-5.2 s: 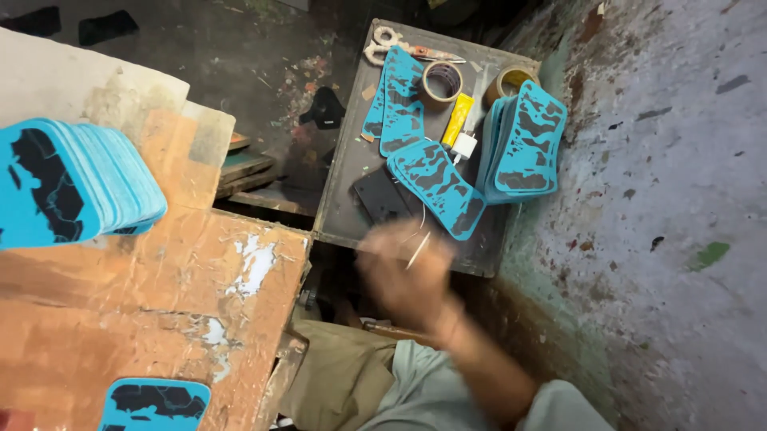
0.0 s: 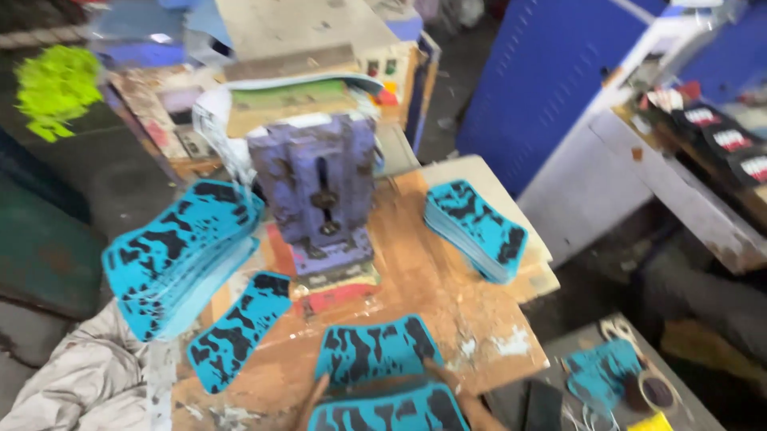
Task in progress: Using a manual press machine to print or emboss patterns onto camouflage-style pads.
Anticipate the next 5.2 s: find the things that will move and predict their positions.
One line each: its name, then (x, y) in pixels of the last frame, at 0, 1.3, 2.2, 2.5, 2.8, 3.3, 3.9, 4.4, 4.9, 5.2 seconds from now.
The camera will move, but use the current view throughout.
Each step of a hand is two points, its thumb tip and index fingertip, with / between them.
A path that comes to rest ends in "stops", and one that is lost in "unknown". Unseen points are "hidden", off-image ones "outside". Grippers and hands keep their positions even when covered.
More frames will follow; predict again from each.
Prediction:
stack of blue camouflage pads: (383, 412) (432, 394) (490, 161) (481, 184) stops
blue camouflage pad: (240, 329) (240, 329) (240, 329) (240, 329) (240, 329) (260, 337) (187, 222) (183, 232) stops
blue camouflage pad: (378, 351) (378, 351) (378, 351) (378, 351) (378, 351) (348, 357) (349, 366) (356, 293) (354, 286) (350, 288)
left hand: (335, 425)/(318, 376) (409, 417)/(384, 342) (329, 394)/(309, 369) (315, 409)/(299, 391) (336, 402)/(317, 370) (255, 369)/(227, 335) (178, 230)/(168, 218) (256, 300)/(249, 271) (287, 314)/(303, 291) (253, 280)/(256, 271)

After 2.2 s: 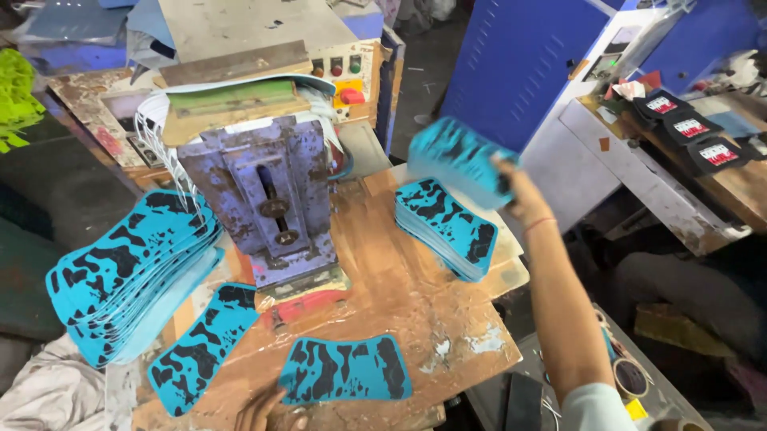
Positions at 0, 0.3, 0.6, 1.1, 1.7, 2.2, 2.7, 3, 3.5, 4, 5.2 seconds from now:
stack of blue camouflage pads: (461, 162) (453, 185) stops
blue camouflage pad: (205, 347) (205, 347) (205, 347) (223, 361) (136, 242) (121, 257) stops
blue camouflage pad: (345, 370) (345, 370) (345, 370) (316, 380) (319, 387) (323, 310) (322, 301) (318, 304) (318, 304) (318, 304) (233, 301)
blue camouflage pad: (447, 220) (447, 220) (447, 220) (447, 220) (447, 220) (447, 220) (447, 220) (447, 220) (442, 221) (364, 369) (332, 357)
left hand: (304, 412)/(281, 389) (293, 426)/(274, 409) (309, 423)/(288, 390) (219, 396)/(186, 362) (126, 251)/(115, 238) (215, 322)/(206, 292) (253, 333)/(270, 308) (212, 302)/(214, 291) (173, 270)/(173, 265) (204, 288)/(199, 279) (231, 323)/(229, 312)
right hand: (494, 161)/(486, 165) (482, 192)/(505, 194) (439, 316)/(447, 294) (366, 383)/(351, 367) (361, 384)/(355, 374) (299, 375)/(302, 319) (294, 364)/(292, 320) (337, 404)/(332, 355) (449, 249)/(465, 229) (387, 391)/(389, 361) outside/(302, 385)

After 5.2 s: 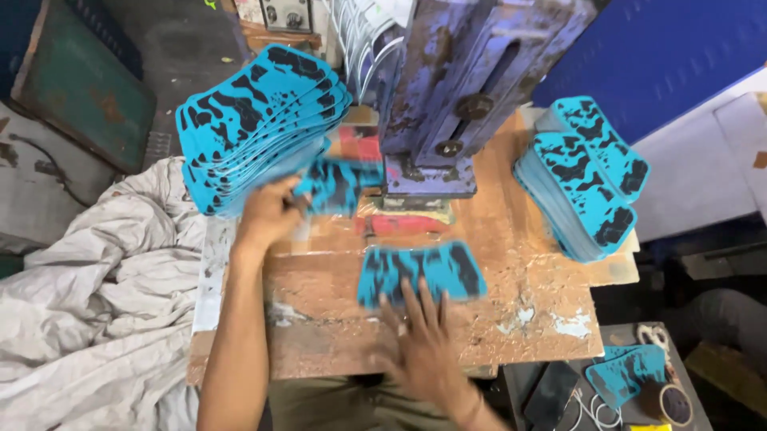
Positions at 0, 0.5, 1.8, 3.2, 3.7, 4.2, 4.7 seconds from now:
blue camouflage pad: (339, 186) (315, 135) (254, 91) (254, 91) (254, 91) hidden hidden
blue camouflage pad: (421, 274) (414, 216) (419, 219) (318, 116) (300, 113) (273, 100) (260, 98)
blue camouflage pad: (584, 187) (584, 187) (443, 289) (417, 211) stops
left hand: (318, 206)/(318, 195) (281, 153)/(280, 141) (341, 195)/(330, 165) (272, 146)/(273, 129) (252, 147)/(249, 130) (232, 135)/(206, 114) (326, 183)/(317, 152)
right hand: (368, 347)/(383, 289) (360, 269)/(375, 223) (429, 314)/(442, 291) (357, 267)/(371, 217) (397, 327)/(402, 282) (567, 209)/(617, 182) (582, 218)/(590, 199)

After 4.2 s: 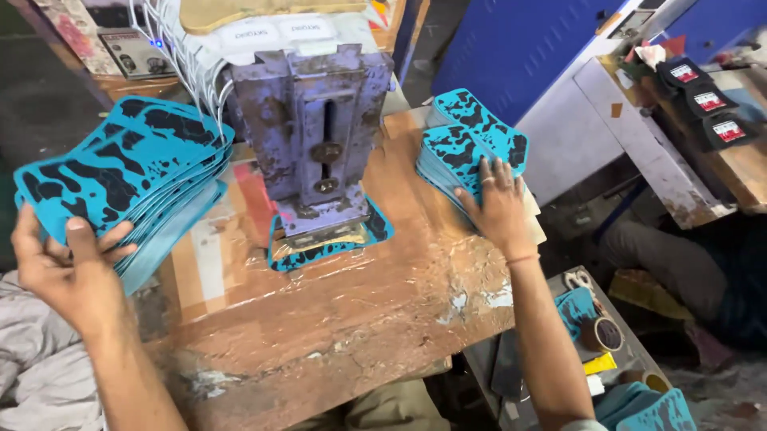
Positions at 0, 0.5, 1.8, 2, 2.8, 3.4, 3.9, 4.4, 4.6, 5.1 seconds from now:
blue camouflage pad: (120, 168) (104, 169) (104, 169) (104, 169) hidden hidden hidden hidden hidden hidden
blue camouflage pad: (331, 242) (331, 242) (194, 192) (171, 191) (97, 176) (53, 185) stops
blue camouflage pad: (470, 163) (456, 160) (315, 245) (312, 246) (320, 242) (320, 242) (324, 231) (225, 212) (214, 214) (109, 179)
blue camouflage pad: hidden hidden (463, 173) (463, 173) (463, 173) (346, 298) (343, 300) (325, 247) (315, 245) (319, 245)
left hand: (71, 220)/(31, 205) (210, 238)/(192, 209) (157, 223)/(161, 214) (137, 226)/(138, 209) (60, 234)/outside (264, 263)/(239, 225) (280, 256)/(273, 242) (181, 235)/(176, 225) (195, 236)/(173, 214) (88, 231)/(70, 225)
right hand: (458, 197)/(490, 163) (468, 203)/(470, 184) (275, 315)/(278, 259) (282, 317)/(281, 266) (433, 250)/(466, 214) (348, 332)/(356, 304) (312, 372)/(317, 321) (287, 310)/(292, 256) (275, 312)/(275, 258) (387, 287)/(398, 255)

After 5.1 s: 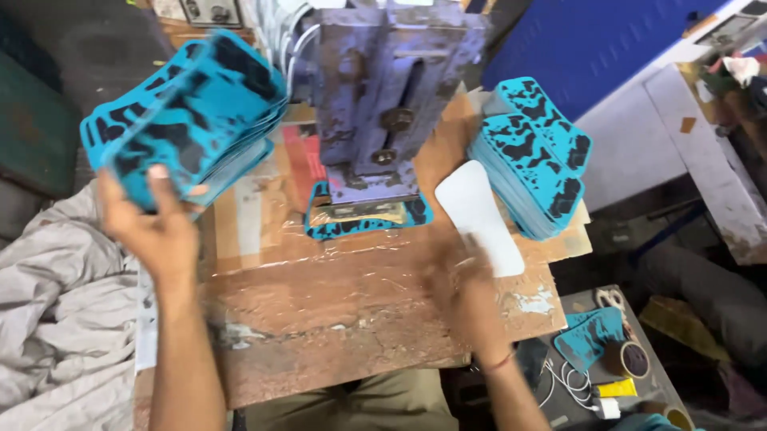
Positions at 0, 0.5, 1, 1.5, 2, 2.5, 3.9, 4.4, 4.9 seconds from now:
blue camouflage pad: (192, 120) (188, 106) (183, 107) (183, 107) (183, 107) (183, 107) hidden hidden hidden
blue camouflage pad with white back: (478, 218) (496, 225) (388, 285) (386, 284) (380, 227) (373, 213) (373, 213) (364, 206) (349, 224)
blue camouflage pad: (368, 218) (368, 218) (368, 218) (373, 215) (289, 172) (231, 138) (185, 112) stops
blue camouflage pad: (532, 163) (532, 163) (532, 163) (532, 163) (532, 163) (532, 163) (536, 163) (524, 154) (417, 287)
left hand: (165, 168)/(150, 160) (149, 137)/(80, 110) (285, 204)/(274, 170) (328, 231)/(315, 195) (249, 188)/(244, 182) (190, 167)/(187, 151) (288, 204)/(277, 191) (321, 229)/(314, 194) (301, 234)/(299, 233)
right hand: (431, 273)/(448, 243) (488, 261)/(497, 249) (367, 322)/(378, 289) (347, 331)/(361, 287) (326, 301)/(334, 243) (329, 293)/(333, 243) (540, 194)/(545, 179) (534, 183)/(536, 182) (450, 313)/(445, 289)

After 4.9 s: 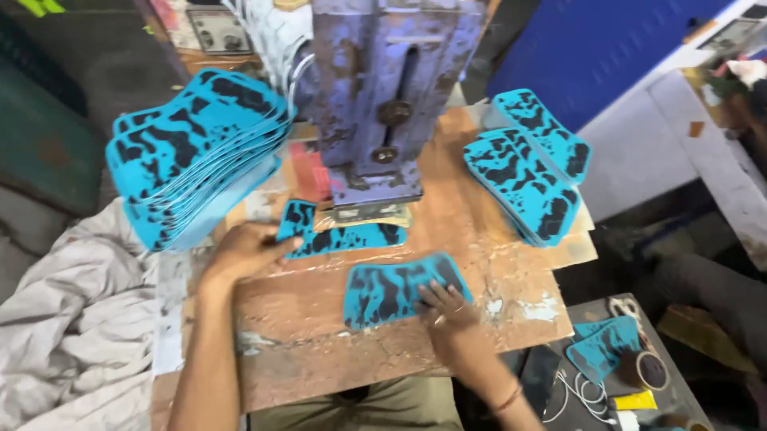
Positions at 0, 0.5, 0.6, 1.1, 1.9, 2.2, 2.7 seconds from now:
blue camouflage pad with white back: (342, 232) (246, 144) (227, 141) (212, 128) (171, 135) stops
blue camouflage pad: (406, 291) (359, 231) (353, 226) stops
blue camouflage pad: (524, 184) (524, 184) (524, 184) (524, 184) (472, 170) (478, 194) (397, 284)
left hand: (293, 244)/(292, 243) (205, 186)/(201, 165) (187, 183)/(185, 168) (172, 176)/(172, 171) (183, 173)/(102, 75) (181, 198)/(136, 107) (299, 218)/(288, 183)
right hand: (443, 316)/(437, 293) (320, 295)/(329, 240) (315, 281)/(327, 228) (338, 310)/(338, 261) (445, 225)/(468, 185) (485, 226)/(489, 198) (379, 302)/(391, 281)

